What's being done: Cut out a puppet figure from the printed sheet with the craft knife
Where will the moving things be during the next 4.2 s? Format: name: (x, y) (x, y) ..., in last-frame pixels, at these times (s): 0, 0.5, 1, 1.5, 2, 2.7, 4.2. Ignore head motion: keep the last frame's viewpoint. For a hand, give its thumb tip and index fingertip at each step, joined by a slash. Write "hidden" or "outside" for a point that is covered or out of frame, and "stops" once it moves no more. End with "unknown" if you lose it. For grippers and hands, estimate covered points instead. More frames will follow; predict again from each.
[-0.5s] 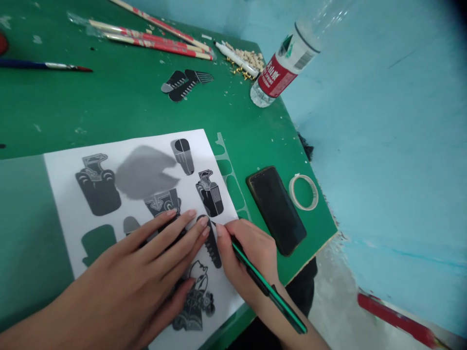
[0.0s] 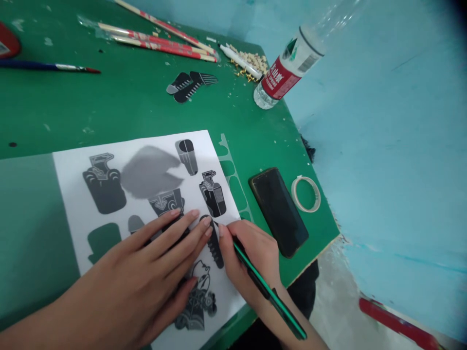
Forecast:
green and black craft knife: (261, 281) (261, 282) (260, 283) (261, 286) (261, 287) (261, 292) (260, 295)
right hand: (224, 225)/(227, 249) (224, 226)/(230, 252) (224, 227)/(230, 254) (226, 228)/(232, 257) (227, 229)/(233, 259) (227, 229)/(233, 260) (227, 233)/(233, 264)

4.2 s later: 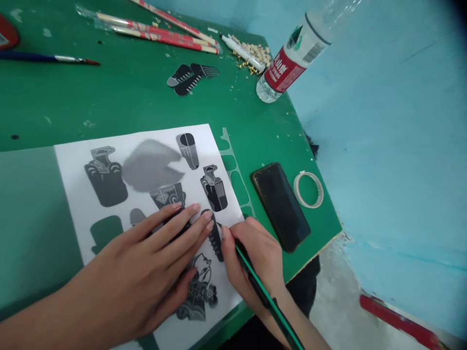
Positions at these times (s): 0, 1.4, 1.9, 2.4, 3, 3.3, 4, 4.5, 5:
green and black craft knife: (260, 288) (261, 292) (260, 293) (259, 294) (256, 297) (263, 296) stops
left hand: (201, 270)/(216, 229) (199, 273)/(216, 230) (201, 272)/(214, 229) (201, 272)/(216, 230) (202, 273)/(215, 229) (202, 274)/(216, 227) (199, 275)/(216, 230) (197, 276)/(217, 234) (204, 279)/(226, 241)
right hand: (228, 227)/(233, 257) (229, 230)/(233, 260) (229, 232)/(232, 260) (229, 233)/(232, 263) stops

